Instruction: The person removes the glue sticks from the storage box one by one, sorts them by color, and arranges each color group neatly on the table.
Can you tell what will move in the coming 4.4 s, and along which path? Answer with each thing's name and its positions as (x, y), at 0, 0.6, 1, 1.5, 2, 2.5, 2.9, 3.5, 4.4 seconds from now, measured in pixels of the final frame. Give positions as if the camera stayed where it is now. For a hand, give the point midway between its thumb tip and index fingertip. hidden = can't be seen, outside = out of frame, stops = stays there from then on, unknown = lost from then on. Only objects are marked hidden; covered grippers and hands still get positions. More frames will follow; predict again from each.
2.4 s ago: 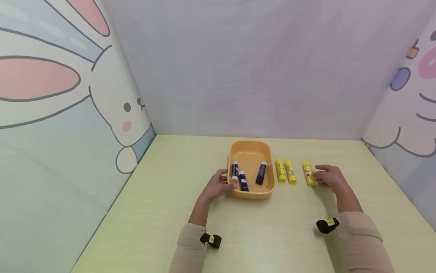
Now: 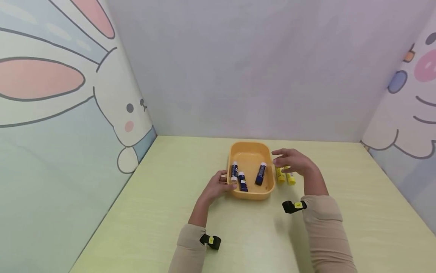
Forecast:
right hand: (274, 158) (262, 157) (254, 159) (251, 159) (250, 159) (250, 164) (250, 170) (254, 172) (252, 167)

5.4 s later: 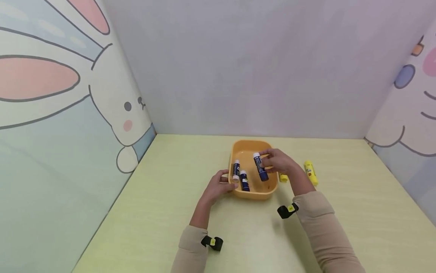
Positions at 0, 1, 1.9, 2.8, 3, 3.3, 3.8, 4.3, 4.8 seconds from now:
blue glue stick with white end: (261, 167) (266, 168) (280, 179) (288, 193) (288, 196) (288, 197) (288, 197) stops
right hand: (261, 161) (270, 161) (284, 172) (291, 186) (290, 190) (290, 191) (290, 193) stops

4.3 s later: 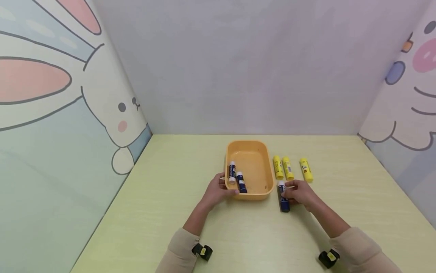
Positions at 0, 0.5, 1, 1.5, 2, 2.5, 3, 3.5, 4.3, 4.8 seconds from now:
right hand: (286, 193) (286, 193) (287, 193) (288, 194) (288, 195) (288, 194) (289, 192) (291, 190) (288, 182) (281, 174)

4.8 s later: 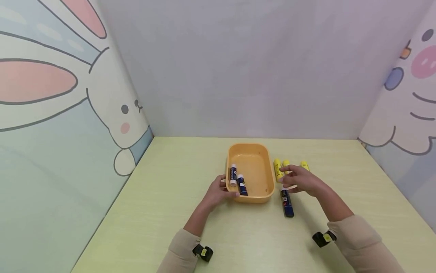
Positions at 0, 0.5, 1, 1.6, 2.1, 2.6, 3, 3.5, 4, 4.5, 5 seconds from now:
blue glue stick with white end: (242, 185) (242, 185) (242, 185) (242, 185) (242, 185) (242, 185) (242, 185) (244, 185) (247, 183) (251, 181) (253, 180)
right hand: (281, 177) (275, 174) (268, 168) (256, 166) (249, 171) (247, 180) (244, 185) (244, 185) (246, 179) (250, 178) (253, 175)

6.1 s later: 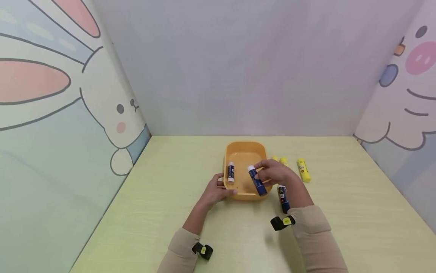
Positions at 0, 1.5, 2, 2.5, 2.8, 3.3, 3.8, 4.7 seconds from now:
blue glue stick with white end: (257, 180) (281, 184) (292, 187) (299, 193) (299, 197) stops
right hand: (256, 174) (282, 178) (293, 181) (299, 187) (300, 191) (299, 191) (300, 193) (305, 189)

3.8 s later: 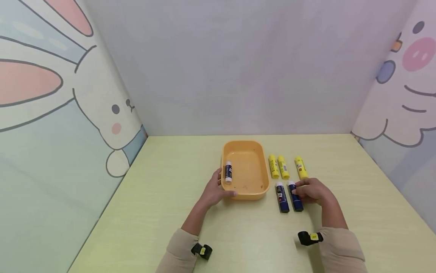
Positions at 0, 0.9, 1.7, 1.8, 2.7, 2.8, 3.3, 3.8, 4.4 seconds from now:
right hand: (297, 192) (303, 187) (293, 177) (292, 175) (269, 166) (268, 165) (258, 161) (247, 161) (241, 162)

